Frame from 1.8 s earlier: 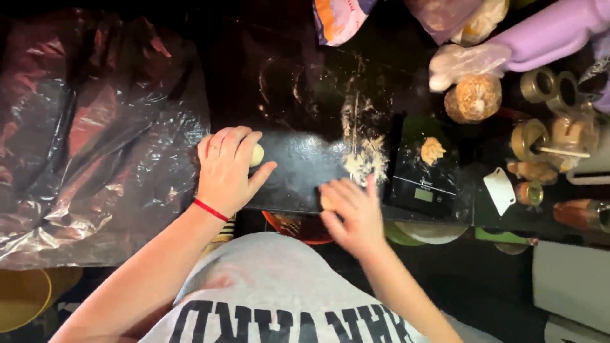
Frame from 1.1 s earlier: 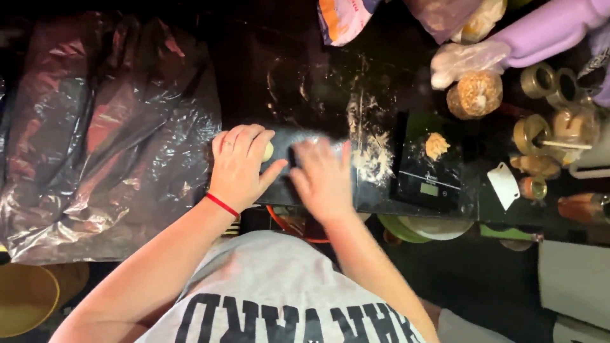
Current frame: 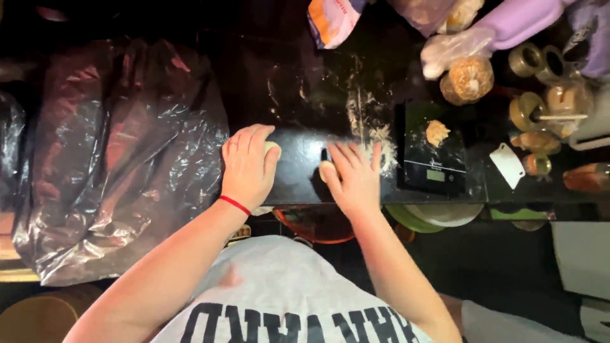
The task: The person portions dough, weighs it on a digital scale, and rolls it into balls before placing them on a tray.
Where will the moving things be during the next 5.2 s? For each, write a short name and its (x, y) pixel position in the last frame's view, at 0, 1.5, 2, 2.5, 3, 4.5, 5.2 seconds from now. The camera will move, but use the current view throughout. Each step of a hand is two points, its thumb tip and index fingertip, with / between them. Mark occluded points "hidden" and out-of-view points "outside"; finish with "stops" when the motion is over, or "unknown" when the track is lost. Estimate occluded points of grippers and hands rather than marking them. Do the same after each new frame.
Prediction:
pale dough ball: (327, 172) (283, 181) (292, 180) stops
pale piece of dough: (437, 132) (437, 132) (437, 131) (392, 150) (380, 153) (380, 156) (377, 161)
left hand: (275, 149)/(272, 131) (263, 146)/(259, 123) (264, 146)/(251, 127) (378, 154)/(376, 126) (383, 149)/(380, 144) (376, 136)/(374, 140) (377, 154)/(387, 143)
right hand: (322, 167)/(328, 144) (290, 191)/(293, 159) (436, 137)/(442, 124) (403, 146)/(397, 137) (386, 158)/(383, 149) (390, 159)/(387, 146) (379, 178)/(392, 154)

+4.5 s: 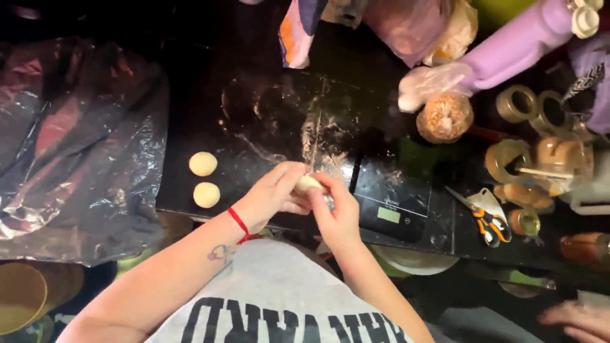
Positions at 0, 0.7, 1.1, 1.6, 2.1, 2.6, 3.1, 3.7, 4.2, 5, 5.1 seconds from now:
pale piece of dough: (307, 185) (298, 193) (299, 195) (310, 183) (295, 194) (296, 200) (293, 200) (290, 203) (291, 207) (346, 229) (355, 229)
left hand: (302, 163)/(311, 167) (301, 182)/(317, 172) (302, 181)/(314, 173) (308, 179)/(307, 170) (301, 183)/(311, 171) (301, 181)/(314, 182) (301, 187)/(311, 191) (302, 175)/(313, 190) (305, 182)/(313, 196) (338, 212)/(358, 206) (340, 223)/(349, 192)
right hand: (313, 190)/(312, 175) (295, 208)/(308, 185) (296, 207)/(310, 183) (321, 192)/(324, 180) (291, 211)/(305, 183) (298, 212)/(306, 195) (300, 209)/(307, 196) (298, 208)/(303, 195) (298, 204)/(299, 193) (328, 215)/(320, 212) (329, 221)/(321, 212)

